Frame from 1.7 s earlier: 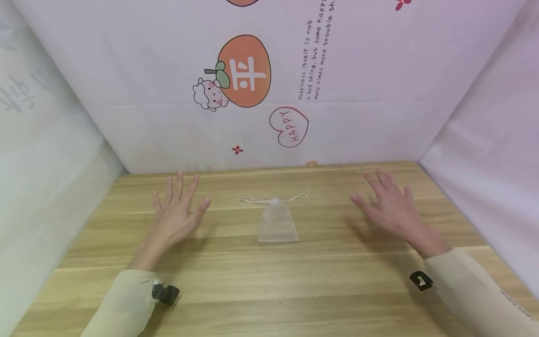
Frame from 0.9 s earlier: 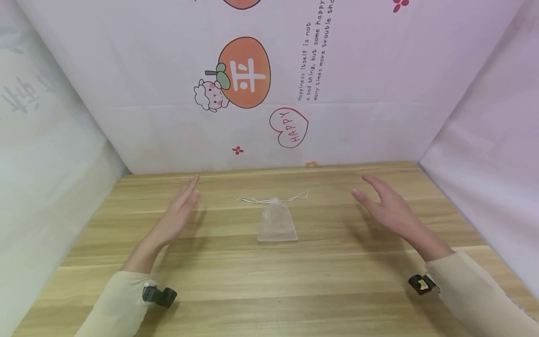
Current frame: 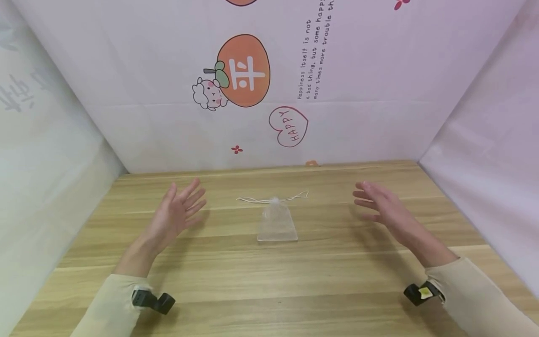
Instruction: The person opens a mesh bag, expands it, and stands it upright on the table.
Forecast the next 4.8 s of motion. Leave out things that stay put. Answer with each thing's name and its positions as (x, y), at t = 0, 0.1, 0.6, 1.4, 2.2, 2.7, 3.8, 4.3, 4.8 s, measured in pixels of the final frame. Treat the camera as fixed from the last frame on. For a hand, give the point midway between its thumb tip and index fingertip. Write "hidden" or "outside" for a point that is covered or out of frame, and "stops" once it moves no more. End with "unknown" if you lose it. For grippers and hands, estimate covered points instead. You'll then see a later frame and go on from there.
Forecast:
left hand: (193, 182) (193, 183) (201, 190) (226, 207) (241, 209) (250, 208) (259, 209) (264, 211) (268, 218)
right hand: (366, 184) (365, 185) (359, 190) (349, 202) (332, 207) (324, 209) (306, 212) (302, 216) (301, 218)

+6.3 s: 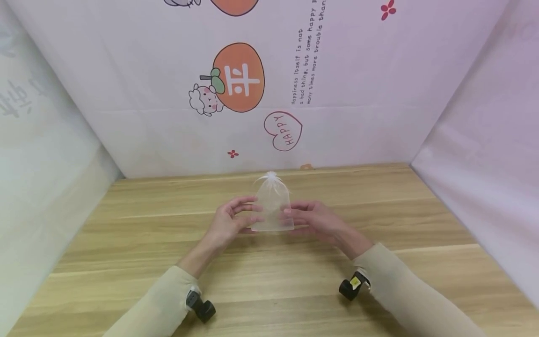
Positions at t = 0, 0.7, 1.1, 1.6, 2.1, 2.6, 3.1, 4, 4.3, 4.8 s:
white mesh drawstring bag: (272, 205) (274, 207) (272, 209) (269, 212) (269, 213) (267, 214) (266, 215) (268, 211) stops
left hand: (263, 208) (267, 210) (265, 196) (268, 193) (269, 195) (270, 195) (270, 196) (266, 195) stops
right hand: (289, 211) (287, 215) (285, 216) (283, 220) (282, 207) (280, 196) (278, 198) (286, 199) stops

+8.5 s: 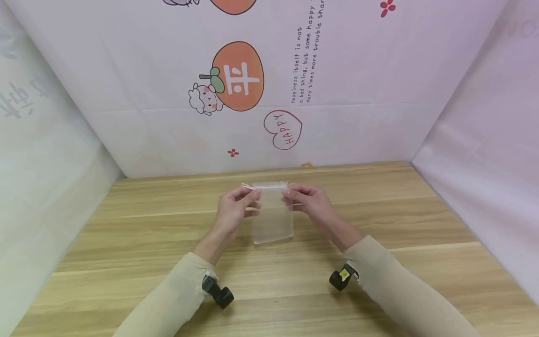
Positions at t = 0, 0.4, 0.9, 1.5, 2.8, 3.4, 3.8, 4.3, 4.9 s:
white mesh drawstring bag: (272, 213) (272, 214) (272, 219) (272, 217) (270, 220) (276, 223) (281, 228) (282, 231) (278, 232)
left hand: (265, 191) (266, 192) (266, 192) (264, 190) (265, 198) (267, 194) (269, 208) (268, 214) (265, 213)
right hand: (289, 192) (289, 191) (289, 194) (290, 191) (291, 199) (293, 201) (292, 202) (293, 201) (294, 206)

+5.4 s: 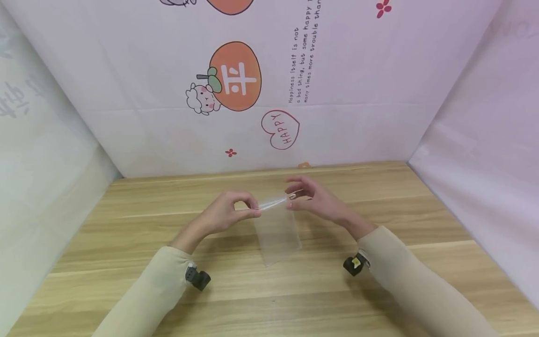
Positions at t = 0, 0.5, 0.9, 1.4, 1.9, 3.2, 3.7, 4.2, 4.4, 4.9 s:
white mesh drawstring bag: (276, 229) (271, 234) (269, 236) (269, 238) (270, 243) (273, 224) (274, 222) (267, 222) stops
left hand: (263, 215) (260, 215) (259, 215) (259, 216) (262, 219) (263, 203) (257, 191) (259, 198) (258, 196) (256, 193)
right hand: (289, 194) (283, 211) (286, 213) (289, 214) (291, 219) (289, 209) (293, 207) (287, 195) stops

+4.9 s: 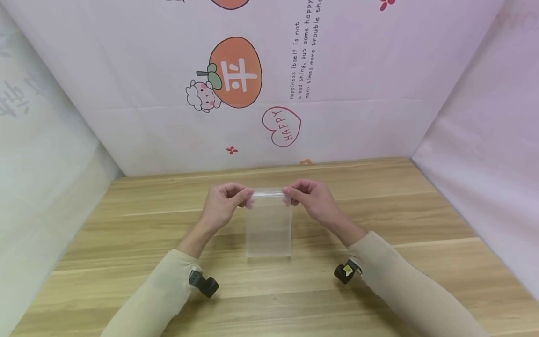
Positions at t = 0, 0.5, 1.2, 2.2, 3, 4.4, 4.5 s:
white mesh drawstring bag: (269, 224) (268, 215) (267, 210) (271, 213) (271, 213) (274, 218) (273, 217)
left hand: (257, 191) (259, 192) (257, 196) (263, 208) (266, 216) (246, 200) (243, 194)
right hand: (289, 192) (287, 197) (283, 203) (290, 211) (296, 203) (294, 201) (293, 200)

